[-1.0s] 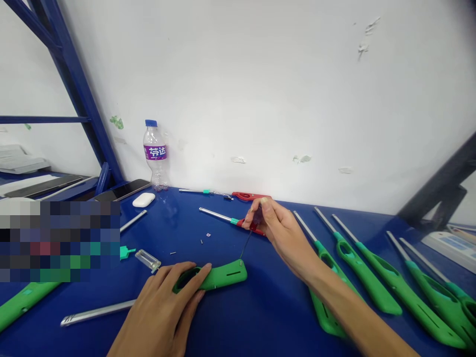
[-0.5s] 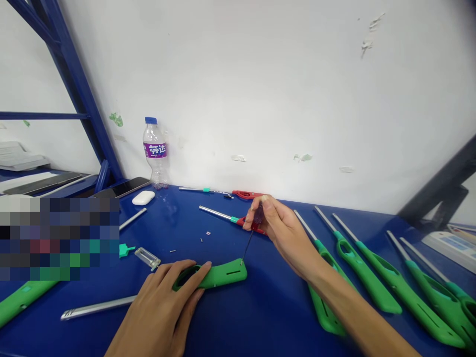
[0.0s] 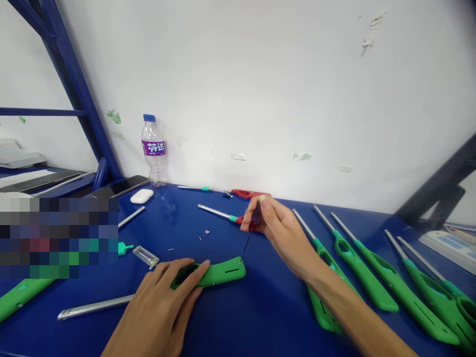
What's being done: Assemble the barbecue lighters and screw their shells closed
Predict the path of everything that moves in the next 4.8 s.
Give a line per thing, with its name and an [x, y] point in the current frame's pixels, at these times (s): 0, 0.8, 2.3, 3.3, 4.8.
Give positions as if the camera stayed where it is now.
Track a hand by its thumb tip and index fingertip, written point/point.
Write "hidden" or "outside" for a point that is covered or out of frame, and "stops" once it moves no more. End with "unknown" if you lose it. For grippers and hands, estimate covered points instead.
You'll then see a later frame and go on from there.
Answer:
small screwdriver with red and purple handle: [251, 226] [244, 231] [248, 238] stops
right hand: [261, 196]/[247, 213] [246, 210]/[231, 214] [239, 227]/[236, 218] [243, 220]/[243, 222] [239, 225]/[248, 225]

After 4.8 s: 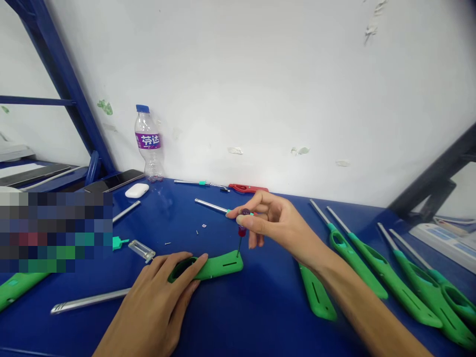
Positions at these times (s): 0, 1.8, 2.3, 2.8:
green barbecue lighter: [312, 284] [305, 267] [295, 258] [306, 274]
right hand: [236, 217]/[245, 218] [283, 219]/[289, 217] [279, 206]/[286, 208] [287, 221]/[296, 218]

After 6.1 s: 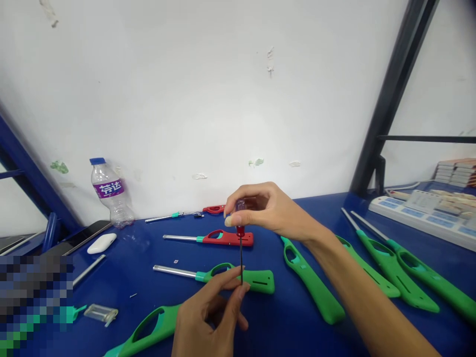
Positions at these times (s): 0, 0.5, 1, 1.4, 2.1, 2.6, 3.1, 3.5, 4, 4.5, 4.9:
small screwdriver with red and purple handle: [241, 235] [255, 232] [277, 240] [278, 244] [272, 245] [267, 251] [264, 247] [265, 253] [262, 254] [264, 257] [263, 250]
green barbecue lighter: [225, 276] [241, 280] [262, 281] [259, 283] [228, 276] [217, 278] stops
left hand: [247, 281]/[242, 270] [254, 272]/[248, 250] [271, 270]/[267, 247] [269, 272]/[271, 253] [270, 270]/[272, 266] [272, 267]/[272, 270] [273, 273]/[272, 272] [271, 274]/[275, 277] [269, 275]/[275, 275] [267, 274]/[274, 274] [265, 272]/[273, 270]
right hand: [223, 227]/[226, 218] [234, 205]/[223, 206] [256, 227]/[249, 233] [254, 233]/[255, 241] [256, 240]/[257, 241] [257, 237]/[258, 243] [256, 238]/[257, 239] [258, 245]/[252, 240] [255, 240]/[259, 250] [263, 253]/[262, 245] [257, 240]/[258, 245]

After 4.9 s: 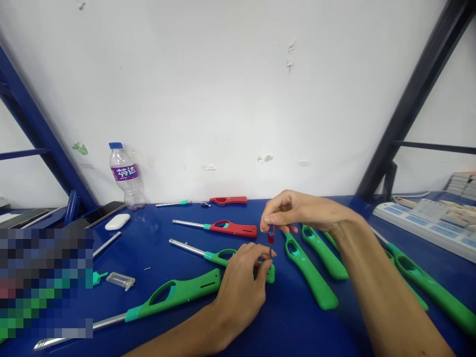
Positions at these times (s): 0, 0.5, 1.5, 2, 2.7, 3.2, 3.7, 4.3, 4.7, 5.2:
small screwdriver with red and purple handle: [271, 239] [273, 245] [279, 243] [266, 241] [268, 245] [267, 246] [269, 250] [264, 244] [269, 223] [271, 237]
green barbecue lighter: [224, 258] [223, 262] [223, 263] [224, 263] [228, 264] [226, 263] [225, 263] [225, 263] [225, 263] [237, 265]
left hand: [267, 261]/[274, 260] [268, 264]/[276, 264] [277, 261]/[274, 261] [273, 267]/[275, 262] [274, 269]/[276, 265] [277, 267]/[276, 265] [278, 268]/[276, 266] [276, 266]/[275, 264] [278, 272]/[277, 273] [228, 244]/[231, 237]
right hand: [266, 230]/[265, 235] [268, 233]/[268, 237] [270, 237]/[272, 227] [259, 231]/[262, 234] [259, 227]/[258, 222] [265, 230]/[256, 222] [267, 240]/[253, 230] [258, 230]/[264, 214] [249, 198]/[255, 201] [245, 218]/[247, 212]

